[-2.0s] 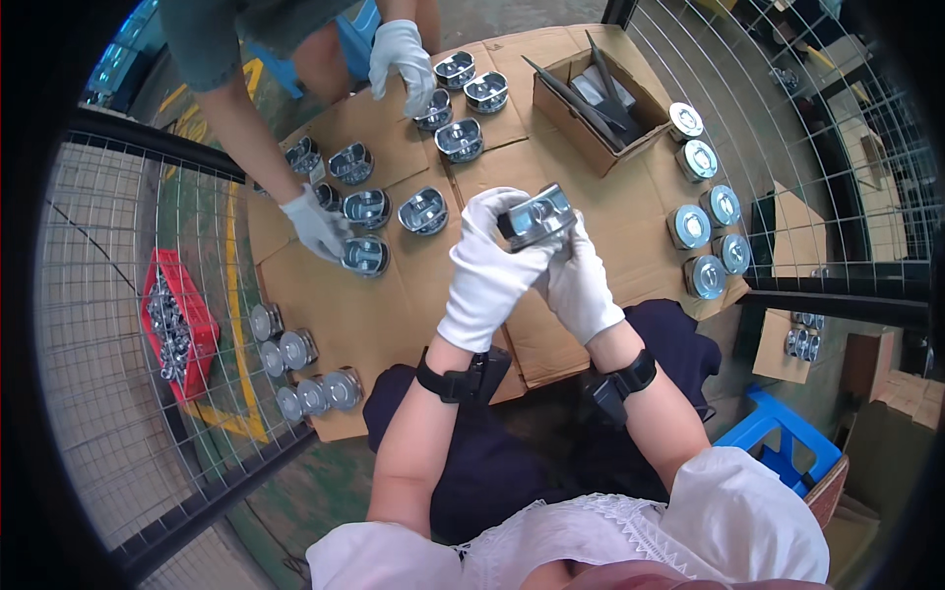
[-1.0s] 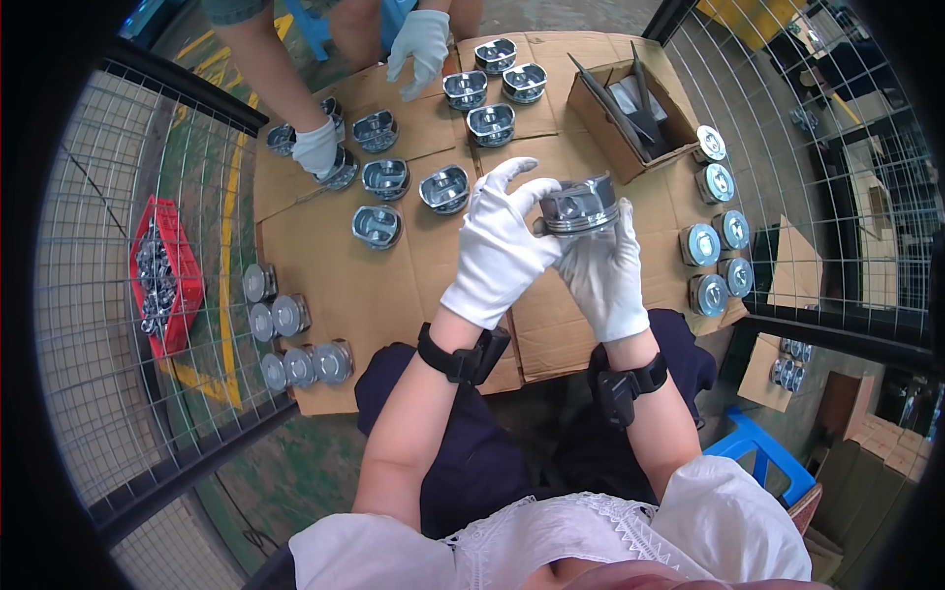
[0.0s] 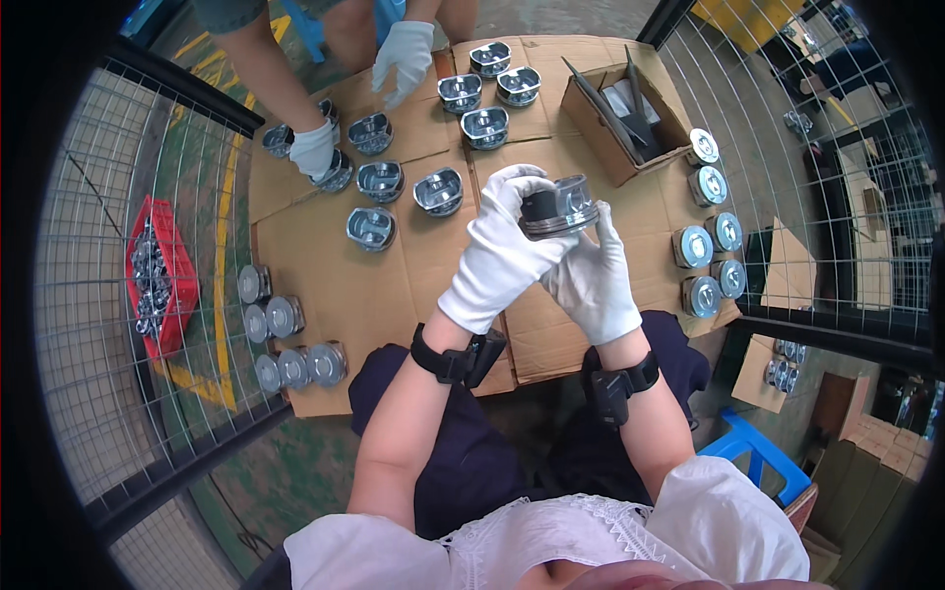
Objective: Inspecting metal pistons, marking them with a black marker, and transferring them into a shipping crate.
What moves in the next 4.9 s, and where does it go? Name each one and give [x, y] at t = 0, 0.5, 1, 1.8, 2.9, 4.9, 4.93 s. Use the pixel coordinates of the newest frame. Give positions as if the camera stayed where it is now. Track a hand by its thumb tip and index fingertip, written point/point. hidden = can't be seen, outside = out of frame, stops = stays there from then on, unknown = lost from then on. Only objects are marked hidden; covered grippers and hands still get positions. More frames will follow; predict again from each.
silver metal piston: [558, 208] [559, 221] [563, 206] [565, 206] [577, 210] [504, 243] [506, 243]
left hand: [567, 239]/[544, 182] [580, 267]/[553, 196] [556, 238]/[533, 199] [553, 234]/[533, 196] [521, 218]/[518, 192] [496, 248]/[489, 230] [499, 245]/[493, 228]
right hand: [610, 203]/[537, 204] [579, 223]/[528, 238] [606, 216]/[577, 194] [588, 219]/[590, 190] [543, 231]/[607, 203] [658, 227]/[684, 198] [672, 235]/[696, 206]

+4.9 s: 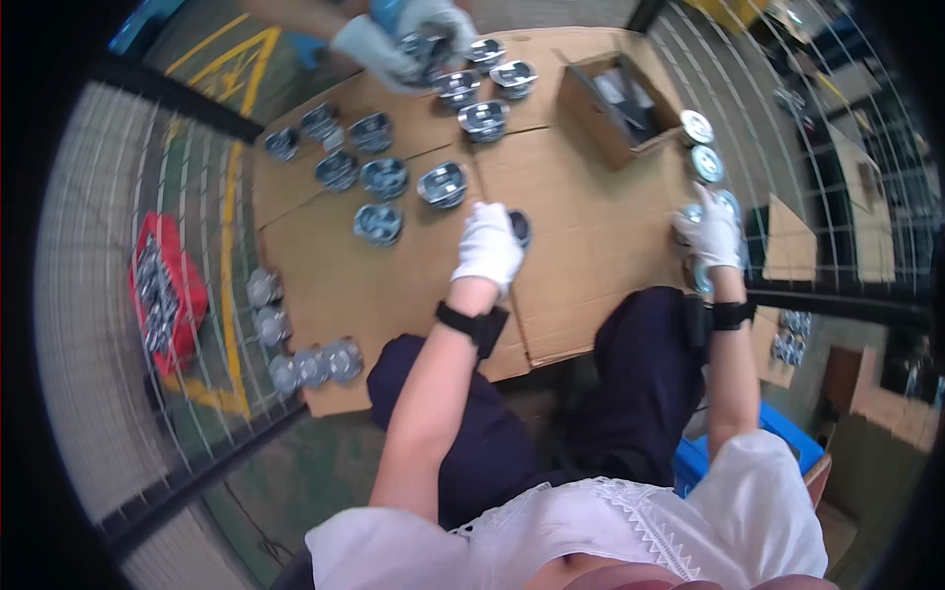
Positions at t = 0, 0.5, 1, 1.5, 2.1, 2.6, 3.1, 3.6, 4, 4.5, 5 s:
silver metal piston: [511, 230] [486, 231] [459, 232] stops
silver metal piston: [690, 224] [656, 214] [565, 213] [554, 183] [581, 195] [569, 194] [559, 196] [558, 196] [568, 193] [579, 191] [584, 196]
left hand: [504, 232]/[497, 217] [486, 213]/[466, 196] [556, 209]/[561, 203] [556, 204]/[535, 175] [568, 225]/[570, 180] [564, 220]/[550, 175] [573, 217]/[545, 161] [570, 216]/[547, 173] [574, 220]/[547, 178] [561, 218]/[547, 177] [530, 210]/[529, 184]
right hand: [671, 214]/[692, 185] [652, 235]/[666, 174] [603, 231]/[594, 157] [601, 194]/[552, 190] [611, 191]/[572, 176] [603, 194]/[554, 189] [587, 201]/[591, 183] [600, 191]/[534, 190] [614, 188]/[557, 183] [585, 199]/[584, 175] [554, 220]/[604, 182]

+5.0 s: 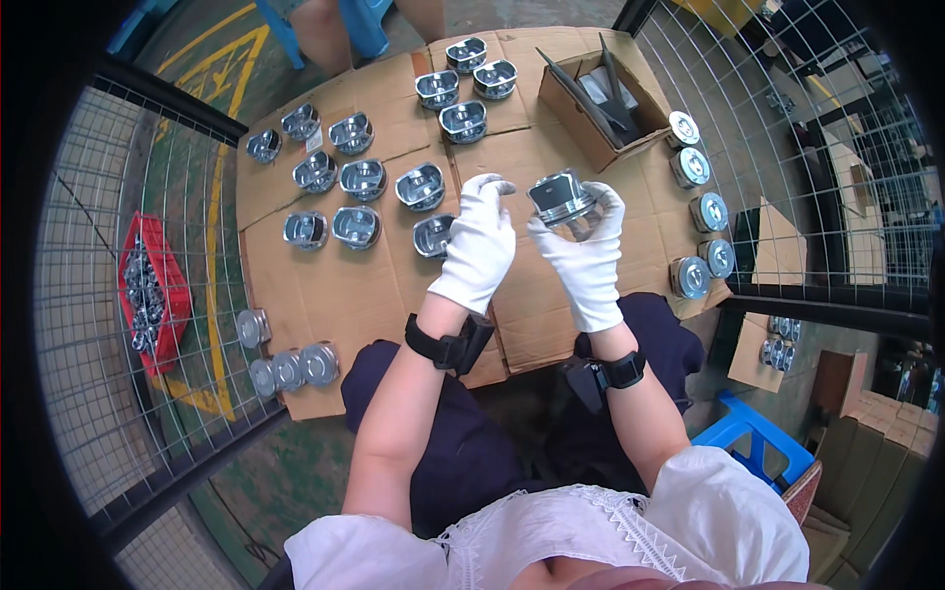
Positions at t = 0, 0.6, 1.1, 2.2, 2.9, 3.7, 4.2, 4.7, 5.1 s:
silver metal piston: [561, 199] [553, 204] [545, 202] [574, 225] [512, 217] stops
silver metal piston: [690, 277] [690, 277] [690, 277] [690, 277] [688, 277] [572, 233] [546, 200] [560, 206] [553, 205]
left hand: [508, 214]/[507, 187] [514, 188]/[509, 175] [496, 176]/[496, 169] [562, 244]/[559, 200] [515, 230]/[505, 200] [557, 237]/[565, 222] [538, 228]/[534, 183] [541, 233]/[554, 190] [542, 230]/[540, 182]
right hand: [532, 225]/[584, 185] [526, 232]/[580, 188] [525, 217]/[575, 188] [598, 195]/[565, 181] [687, 295]/[694, 246] [602, 266]/[590, 196] [582, 208]/[533, 198] stops

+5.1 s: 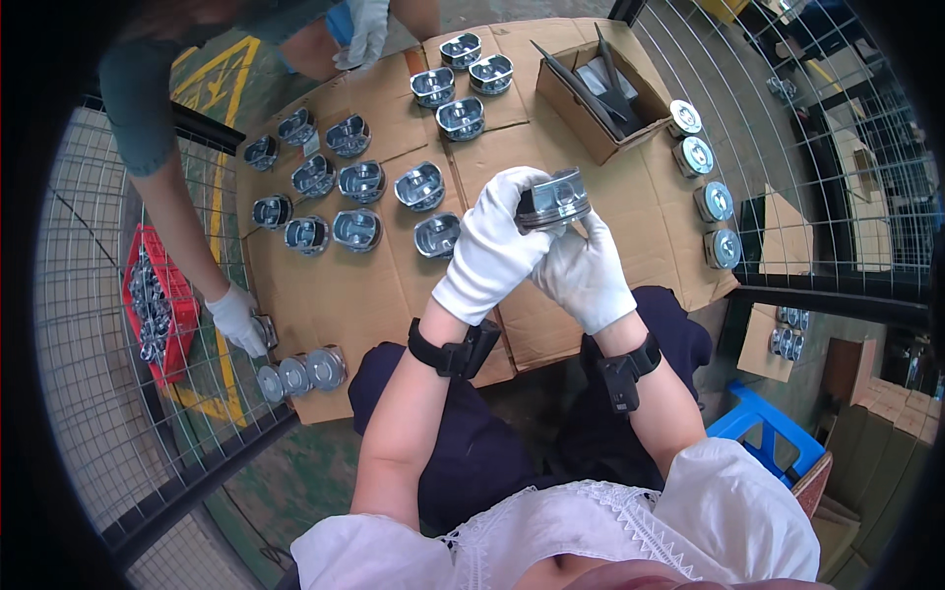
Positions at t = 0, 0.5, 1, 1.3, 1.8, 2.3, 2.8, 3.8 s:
left hand: [543, 227]/[539, 177] [547, 220]/[523, 167] [553, 220]/[521, 177] [552, 222]/[525, 179] [534, 220]/[523, 184] [504, 199]/[502, 190] [528, 195]/[510, 190] [554, 231]/[547, 185]
right hand: [584, 199]/[540, 193] [586, 198]/[560, 186] [586, 195]/[530, 191] [601, 194]/[551, 180] [530, 229]/[596, 172] [532, 226]/[597, 175] [563, 213]/[581, 179] [598, 203]/[582, 175]

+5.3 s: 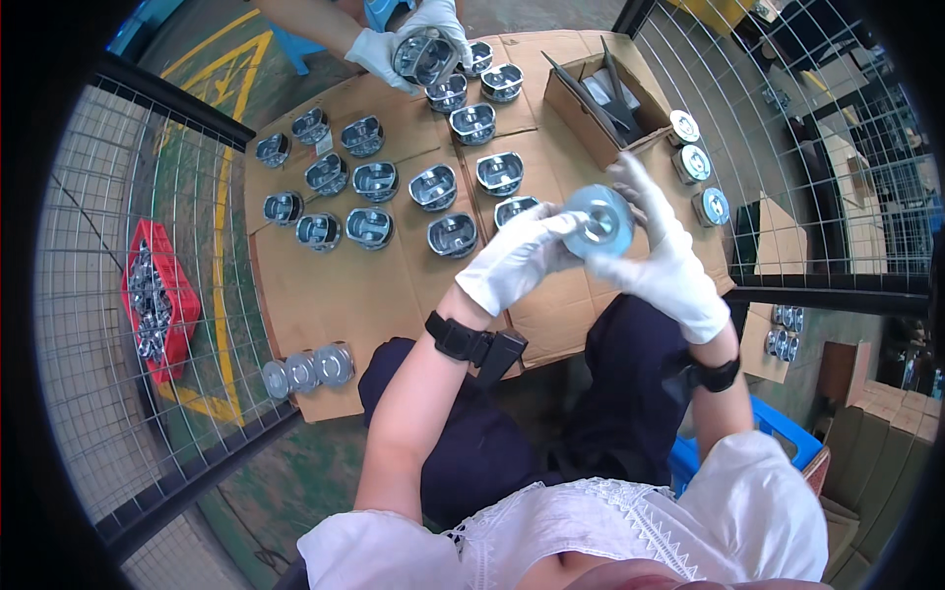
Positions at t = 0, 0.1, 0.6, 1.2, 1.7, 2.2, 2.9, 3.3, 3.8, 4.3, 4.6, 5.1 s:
silver metal piston: [596, 223] [577, 204] [569, 207] [588, 203] [557, 209] [574, 201] [579, 203] [587, 203] [609, 232] [593, 233] [553, 273] [541, 266]
left hand: [575, 224]/[589, 216] [555, 202]/[565, 189] [569, 230]/[558, 185] [567, 225]/[562, 192] [570, 227]/[552, 190] [570, 226]/[552, 189] [553, 221]/[550, 185] [529, 199]/[528, 184] [607, 251]/[590, 202] [579, 249]/[578, 211] [550, 273]/[544, 260] [545, 273]/[533, 253]
right hand: [608, 255]/[620, 173] [627, 205]/[637, 170] [598, 206]/[558, 196] [630, 201]/[595, 182] [584, 211]/[581, 185] [619, 195]/[562, 191] [552, 232]/[605, 189] [562, 224]/[602, 191] [627, 215]/[595, 202] [628, 206]/[604, 187] [701, 202]/[717, 184] [692, 202]/[738, 197]

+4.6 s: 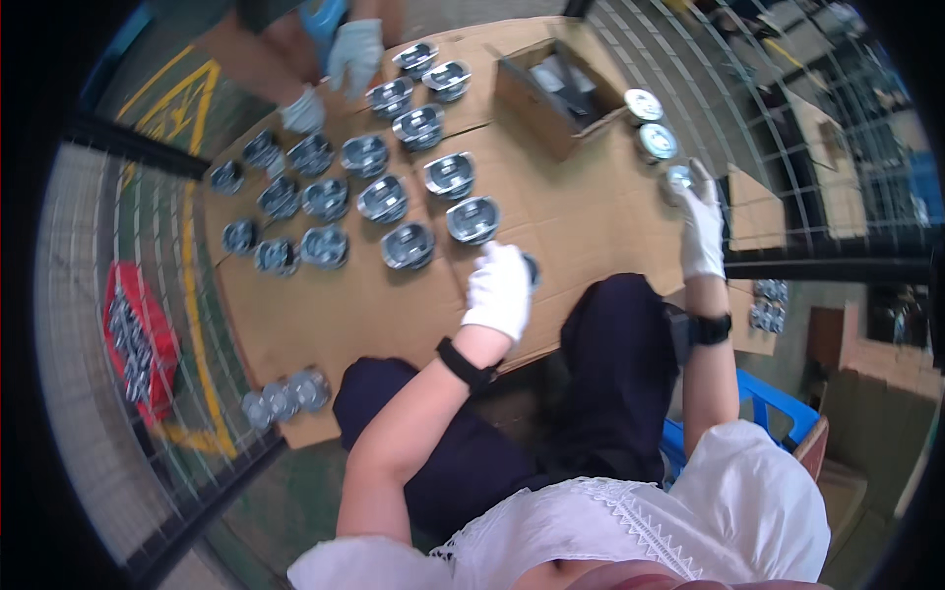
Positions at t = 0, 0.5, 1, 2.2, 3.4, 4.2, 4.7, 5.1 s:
silver metal piston: [678, 184] [682, 184] [626, 197] [500, 181] [516, 194] [519, 202] [460, 191] [446, 195]
left hand: [516, 272]/[508, 259] [510, 273]/[496, 253] [538, 230]/[521, 222] [484, 191]/[490, 172] [511, 220]/[501, 179] [536, 222]/[531, 182] [487, 204]/[460, 177] [485, 205]/[461, 173]
right hand: [668, 183]/[685, 163] [660, 183]/[708, 174] [620, 217]/[653, 148] [547, 188]/[523, 178] [575, 172]/[519, 170] [547, 192]/[507, 190] [585, 90]/[583, 82] [586, 101]/[589, 94]

